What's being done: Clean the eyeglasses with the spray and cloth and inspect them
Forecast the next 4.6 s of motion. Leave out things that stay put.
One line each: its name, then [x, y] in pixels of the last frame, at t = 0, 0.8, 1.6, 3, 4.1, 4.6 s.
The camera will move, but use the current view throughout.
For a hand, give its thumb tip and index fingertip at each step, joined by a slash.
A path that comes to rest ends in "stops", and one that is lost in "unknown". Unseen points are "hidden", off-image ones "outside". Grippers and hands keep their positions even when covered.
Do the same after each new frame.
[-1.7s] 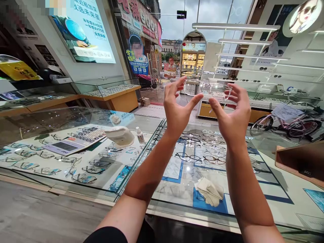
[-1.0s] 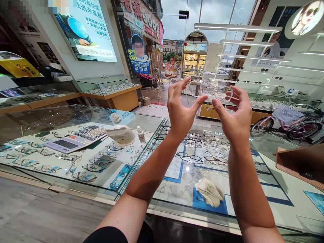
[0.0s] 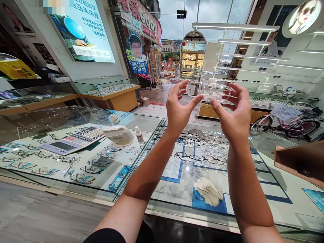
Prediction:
clear-framed eyeglasses: [208, 90] [208, 105] [208, 108] hidden hidden hidden
cream cleaning cloth: [208, 191] [208, 191] [208, 191] [208, 191] [208, 191] [206, 182]
left hand: [202, 97]/[190, 79] [208, 110]/[203, 84] [207, 101]/[202, 104] [188, 151]/[190, 146] [191, 146]/[192, 143] [188, 159]/[189, 156]
right hand: [213, 101]/[227, 81] [217, 100]/[214, 101] [211, 102]/[209, 105] [238, 93]/[224, 120] [197, 160]/[203, 160] [215, 183]/[211, 179]

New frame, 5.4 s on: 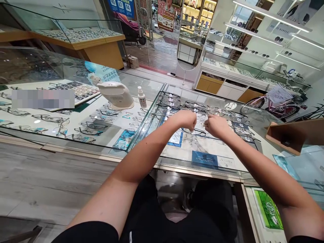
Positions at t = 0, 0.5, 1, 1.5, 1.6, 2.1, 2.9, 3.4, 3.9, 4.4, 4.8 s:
black-framed eyeglasses: [194, 132] [192, 132] [203, 120] [210, 102] [210, 104] [210, 105] [196, 96] [196, 95] [204, 98] [205, 100] [207, 102]
left hand: [190, 131]/[192, 130] [189, 134]/[189, 132] [209, 122]/[204, 121] [217, 104]/[208, 106] [215, 107]/[207, 108] [213, 107]/[206, 110] [201, 97]/[195, 98] [200, 97]/[194, 98] [208, 102]/[202, 101] [208, 106]/[203, 105] [211, 108]/[205, 107]
right hand: [208, 125]/[208, 128] [216, 128]/[214, 130] [231, 145]/[230, 140] [213, 105]/[212, 108] [212, 108]/[211, 110] [212, 110]/[212, 112] [216, 109]/[216, 110] [210, 110]/[210, 114] [205, 117]/[201, 105] [217, 111]/[224, 96] [206, 115]/[205, 105]

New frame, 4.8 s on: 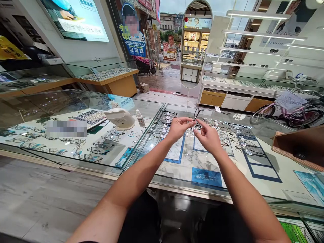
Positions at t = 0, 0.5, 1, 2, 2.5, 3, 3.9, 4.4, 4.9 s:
black-framed eyeglasses: [195, 117] [200, 121] [200, 120] [207, 119] [210, 119] [211, 119] [206, 118] [194, 125] [200, 122]
small spray bottle: [141, 119] [141, 119] [141, 119] [141, 119] [140, 110] [180, 114] [187, 123] [187, 124] [188, 125]
left hand: [197, 123]/[194, 122] [200, 125]/[199, 128] [197, 123]/[195, 124] unknown
right hand: [195, 130]/[196, 120] [195, 128]/[195, 129] [196, 126]/[197, 124] [203, 123]/[203, 122] [205, 120]/[206, 122] [208, 119]/[208, 122] [204, 119]/[202, 121] [196, 126]/[193, 129] [201, 122]/[197, 123]

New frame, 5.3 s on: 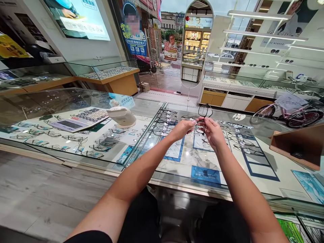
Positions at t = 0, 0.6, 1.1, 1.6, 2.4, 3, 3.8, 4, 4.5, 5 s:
black-framed eyeglasses: [203, 118] [204, 118] [205, 118] [211, 114] [237, 106] [231, 108] [219, 113] [210, 118] [204, 121] [203, 122]
small spray bottle: [193, 126] [147, 106] [142, 112] [145, 115] stops
cream cleaning cloth: hidden hidden hidden hidden [229, 161] [202, 152] [198, 125] [192, 121] stops
left hand: [196, 121]/[190, 132] [151, 108]/[149, 106] [148, 115]/[144, 110] [152, 110]/[139, 99] [222, 173]/[223, 167] [200, 159]/[206, 151] [197, 114]/[194, 119] [192, 108]/[188, 114] [198, 113]/[192, 117] [195, 108]/[195, 115]
right hand: [204, 118]/[200, 118] [206, 118]/[202, 118] [207, 117]/[202, 118] [214, 115]/[209, 115] [241, 106]/[232, 106] [234, 108]/[227, 108] [222, 113]/[217, 114] [213, 117]/[208, 118] [205, 120]/[201, 122] [204, 121]/[200, 122]

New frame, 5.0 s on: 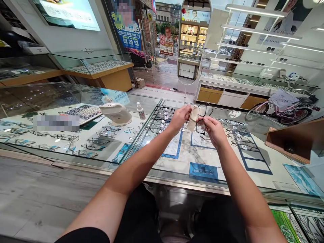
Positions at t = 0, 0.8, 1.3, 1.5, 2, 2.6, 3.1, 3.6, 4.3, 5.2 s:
left hand: [194, 105]/[193, 112] [197, 110]/[198, 115] [198, 117]/[197, 117] [199, 114]/[197, 117] [197, 115]/[197, 118] [199, 115]/[198, 116] [201, 116]/[197, 116] [202, 117]/[198, 116] [199, 113]/[196, 117] [194, 106]/[197, 113]
right hand: [203, 118]/[199, 119] [197, 122]/[193, 125] [198, 122]/[195, 125] [197, 123]/[194, 126] [200, 120]/[196, 124] [201, 119]/[197, 124] [201, 119]/[198, 123] [199, 120]/[197, 123] [198, 121]/[195, 125] [206, 116]/[201, 120]

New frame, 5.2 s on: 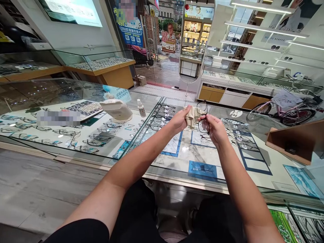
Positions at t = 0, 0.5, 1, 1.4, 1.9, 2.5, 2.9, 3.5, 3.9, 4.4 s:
black-framed eyeglasses: [204, 117] [212, 113] [210, 114] [206, 115] [206, 116] [208, 115] [206, 115] [207, 115] [207, 115] [204, 115]
cream cleaning cloth: [192, 117] [198, 125] [201, 126] [199, 127] [201, 128] [202, 126] [199, 126] stops
left hand: [194, 104]/[197, 111] [202, 115]/[204, 120] [203, 116]/[206, 123] [204, 117]/[205, 126] [207, 125]/[205, 127] [207, 128]/[207, 127] [207, 122]/[205, 125] [205, 121]/[206, 124] [204, 118]/[205, 125] [206, 122]/[204, 125]
right hand: [206, 114]/[201, 118] [216, 111]/[212, 113] [213, 112]/[207, 114] [205, 114]/[201, 116] [206, 115]/[201, 116] [209, 112]/[204, 115] [205, 114]/[201, 115] [208, 114]/[203, 114] [207, 114]/[203, 115] [205, 115]/[200, 116]

